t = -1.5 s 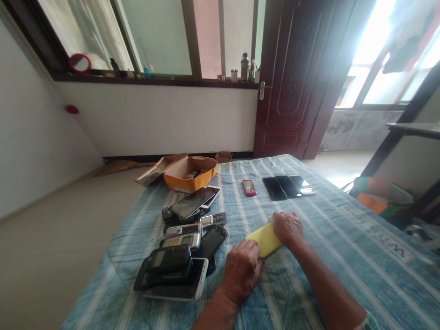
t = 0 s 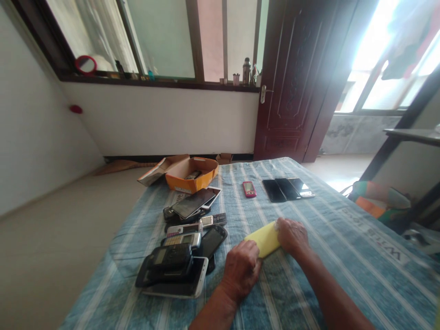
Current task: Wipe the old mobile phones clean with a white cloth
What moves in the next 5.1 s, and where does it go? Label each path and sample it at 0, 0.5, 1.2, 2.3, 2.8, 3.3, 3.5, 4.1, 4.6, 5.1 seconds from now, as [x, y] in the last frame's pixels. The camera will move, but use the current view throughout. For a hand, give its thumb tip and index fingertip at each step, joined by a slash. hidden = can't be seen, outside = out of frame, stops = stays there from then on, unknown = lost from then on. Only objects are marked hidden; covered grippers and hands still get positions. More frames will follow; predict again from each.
yellow-backed smartphone: [264, 240] [264, 240] [264, 243] [265, 240] [265, 241] [273, 237] [264, 244] [276, 236] [275, 236] [264, 245]
white cloth: [277, 225] [277, 226] [275, 226] [279, 225] [276, 224] [254, 238] [264, 230] [250, 236] [247, 242] [256, 228]
left hand: [256, 260]/[258, 260] [256, 259]/[259, 260] [257, 259]/[259, 260] [259, 259]/[259, 260] [259, 260]/[260, 260] [259, 256]/[259, 252] [258, 258]/[258, 256] [257, 254]/[252, 241] [257, 253]/[243, 224] [258, 258]/[242, 222]
right hand: [282, 226]/[278, 228] [282, 227]/[277, 229] [279, 223]/[275, 226] [284, 226]/[279, 226] [283, 224]/[276, 223] [253, 236]/[252, 241] [268, 228]/[263, 231] [254, 236]/[247, 237] [247, 240]/[243, 241] [264, 229]/[257, 231]

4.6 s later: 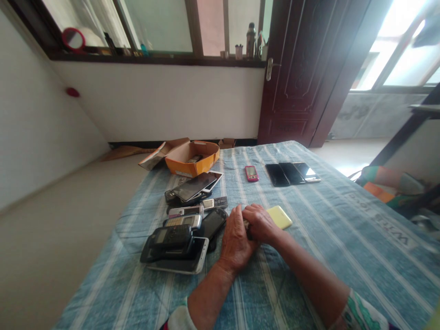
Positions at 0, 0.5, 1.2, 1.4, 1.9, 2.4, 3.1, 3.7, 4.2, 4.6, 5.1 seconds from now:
yellow-backed smartphone: [274, 219] [264, 227] [265, 225] [276, 219] [268, 224] [269, 223] [270, 218] [267, 218] [267, 225] [270, 215] [264, 217]
white cloth: [246, 225] [256, 211] [265, 207] [251, 220] [274, 205] [276, 204] [263, 226] [266, 227] [279, 219] [263, 229] [283, 214]
left hand: [256, 235]/[242, 207] [257, 239]/[242, 206] [257, 240]/[245, 206] [258, 239]/[244, 206] [257, 239]/[255, 215] [259, 243]/[257, 224] [260, 239]/[257, 222] [260, 239]/[257, 221] [261, 241]/[258, 225] [262, 231]/[257, 229] [260, 227]/[254, 227]
right hand: [247, 222]/[242, 224] [263, 212]/[256, 214] [270, 207]/[267, 209] [256, 217]/[252, 218] [280, 206]/[274, 207] [282, 204]/[277, 204] [267, 226]/[261, 225] [272, 229]/[263, 225] [289, 224]/[276, 216] [270, 231]/[256, 225] [289, 214]/[279, 208]

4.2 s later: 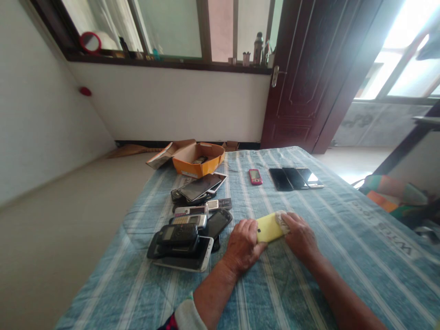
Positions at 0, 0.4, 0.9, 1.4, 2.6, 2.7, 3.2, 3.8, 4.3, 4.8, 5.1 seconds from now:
yellow-backed smartphone: [271, 227] [274, 218] [268, 219] [270, 215] [272, 211] [272, 211] [265, 216] stops
white cloth: [282, 223] [267, 231] [287, 217] [270, 229] [267, 225] [267, 224] [272, 220] [272, 225] [277, 219] [280, 216] [287, 211]
left hand: [264, 244]/[261, 228] [265, 233]/[260, 231] [264, 229]/[258, 229] [261, 225]/[256, 230] [261, 227]/[259, 228] [259, 227]/[259, 227] [257, 226]/[256, 227] [263, 227]/[258, 229] stops
right hand: [292, 228]/[279, 219] [274, 233]/[260, 227] [293, 218]/[283, 212] [274, 228]/[266, 226] [270, 225]/[261, 219] [268, 226]/[259, 220] [273, 218]/[266, 213] [273, 222]/[264, 217] [279, 217]/[271, 212] [282, 214]/[274, 209] [288, 212]/[279, 204]

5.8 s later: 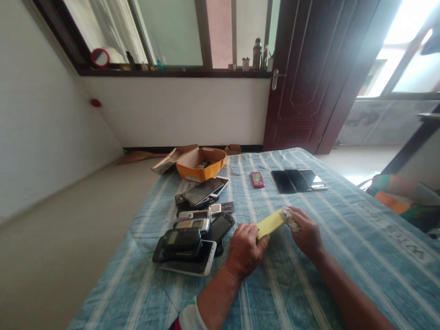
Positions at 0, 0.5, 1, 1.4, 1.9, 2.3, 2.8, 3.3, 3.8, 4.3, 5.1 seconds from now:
yellow-backed smartphone: [270, 224] [266, 228] [268, 229] [270, 229] [269, 231] [272, 223] [266, 230] [271, 223] [269, 224] [270, 222] [259, 213]
white cloth: [290, 219] [280, 227] [282, 226] [270, 235] [280, 220] [261, 228] [276, 217] [264, 234] [275, 237] [273, 234] [258, 214]
left hand: [266, 236]/[261, 237] [266, 236]/[259, 239] [271, 245]/[261, 240] [271, 246]/[262, 239] [268, 249]/[261, 242] [264, 245]/[261, 239] [264, 245]/[260, 241] [263, 240]/[260, 239] [267, 239]/[261, 243] [265, 233]/[264, 242] [253, 222]/[257, 231]
right hand: [293, 221]/[282, 212] [285, 230]/[273, 221] [290, 229]/[275, 222] [277, 235]/[265, 232] [285, 224]/[275, 220] [265, 226]/[259, 230] [280, 218]/[271, 214] [264, 230]/[262, 235] [276, 234]/[268, 234] [275, 233]/[266, 222] [258, 227]/[255, 208]

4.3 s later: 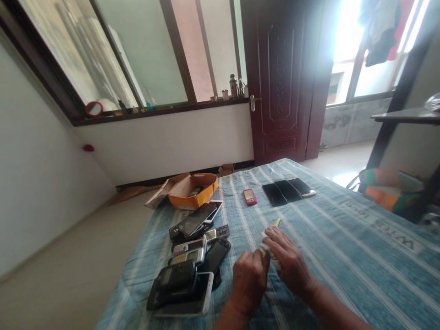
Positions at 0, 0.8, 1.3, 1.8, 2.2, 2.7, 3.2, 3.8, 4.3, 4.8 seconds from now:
yellow-backed smartphone: [267, 240] [256, 232] [254, 234] [257, 237] [263, 227] [267, 214] [268, 211] [265, 208] [264, 205] [261, 196]
white cloth: [270, 253] [256, 233] [254, 244] [267, 239] [281, 233] stops
left hand: [262, 253]/[264, 263] [250, 243]/[257, 253] [248, 241]/[253, 254] [249, 239]/[257, 246] [255, 232]/[263, 235] [261, 220]/[269, 221] [264, 217]/[271, 218] [261, 215]/[270, 216] [258, 211]/[265, 212] [262, 198]/[264, 203]
right hand: [272, 251]/[262, 242] [258, 247]/[253, 228] [261, 255]/[247, 238] unknown

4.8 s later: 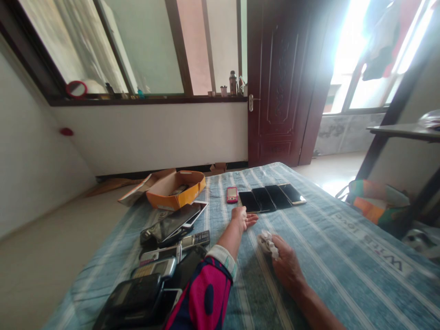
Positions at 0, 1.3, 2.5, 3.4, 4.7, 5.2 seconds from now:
small red phone: [232, 194] [231, 194] [234, 202] [234, 205] stops
left hand: [250, 205]/[252, 209] [236, 199]/[231, 196] [237, 207]/[233, 207] [238, 213]/[233, 209] [237, 226]/[236, 220] [243, 263]/[244, 255]
right hand: [270, 245]/[265, 253] [267, 247]/[258, 244] [268, 249]/[261, 253] [269, 249]/[261, 253] [271, 251]/[261, 250] [273, 253]/[263, 253]

